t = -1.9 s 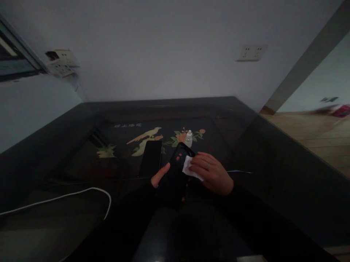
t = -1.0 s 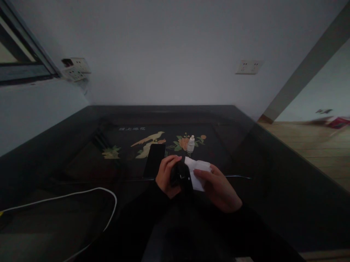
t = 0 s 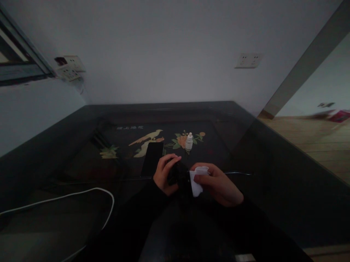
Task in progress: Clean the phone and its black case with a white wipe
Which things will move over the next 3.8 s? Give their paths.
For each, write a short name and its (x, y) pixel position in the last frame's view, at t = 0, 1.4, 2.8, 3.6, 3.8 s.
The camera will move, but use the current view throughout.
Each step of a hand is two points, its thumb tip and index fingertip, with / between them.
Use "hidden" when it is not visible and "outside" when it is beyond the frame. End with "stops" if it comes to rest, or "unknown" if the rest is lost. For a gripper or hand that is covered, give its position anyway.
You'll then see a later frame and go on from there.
black phone case: (182, 180) (179, 180) (171, 170) stops
white wipe: (198, 179) (195, 182) (178, 187) (182, 178) (185, 171)
left hand: (180, 178)/(179, 158) (180, 176)/(177, 159) (166, 172)/(173, 161) (174, 174)/(171, 162) (183, 181)/(172, 160)
right hand: (193, 180)/(192, 176) (191, 181)/(189, 179) (183, 190)/(173, 189) (185, 182)/(178, 181) (191, 174)/(183, 174)

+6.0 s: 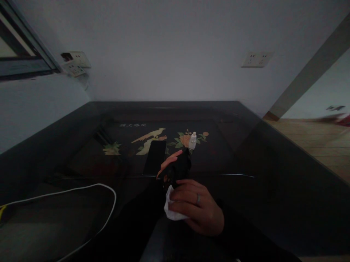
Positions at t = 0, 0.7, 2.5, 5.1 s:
black phone case: (175, 170) (176, 169) (182, 176) (180, 171)
white wipe: (173, 205) (181, 185) (177, 192) (179, 191)
left hand: (171, 170)/(178, 160) (177, 174)/(177, 159) (173, 164)/(189, 171) (171, 160)/(188, 166)
right hand: (182, 207)/(169, 208) (190, 189)/(178, 190) (183, 195)/(174, 193) (186, 194)/(175, 189)

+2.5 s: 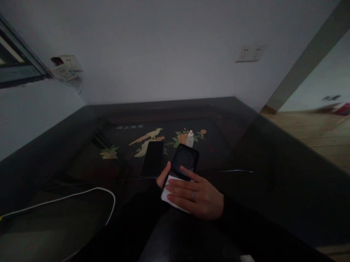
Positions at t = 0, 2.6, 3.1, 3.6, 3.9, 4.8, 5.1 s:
white wipe: (174, 193) (177, 192) (183, 174) (181, 180) (185, 171) (182, 178) (184, 171)
left hand: (170, 164)/(187, 171) (168, 160)/(186, 165) (166, 160)/(185, 166) (167, 159)/(185, 165) stops
right hand: (180, 196)/(171, 194) (184, 194)/(172, 190) (188, 185)/(175, 181) (186, 188)/(174, 185) (189, 184)/(176, 179) (187, 186)/(175, 181) (189, 183)/(176, 178)

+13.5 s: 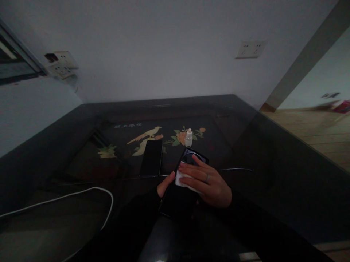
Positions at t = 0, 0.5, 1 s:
white wipe: (185, 179) (190, 162) (189, 161)
right hand: (194, 183)/(181, 180) (200, 168)/(185, 162) (197, 168)/(185, 158)

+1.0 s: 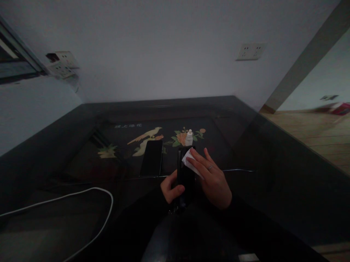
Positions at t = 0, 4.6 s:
right hand: (198, 169)/(186, 159) (194, 171)/(181, 165)

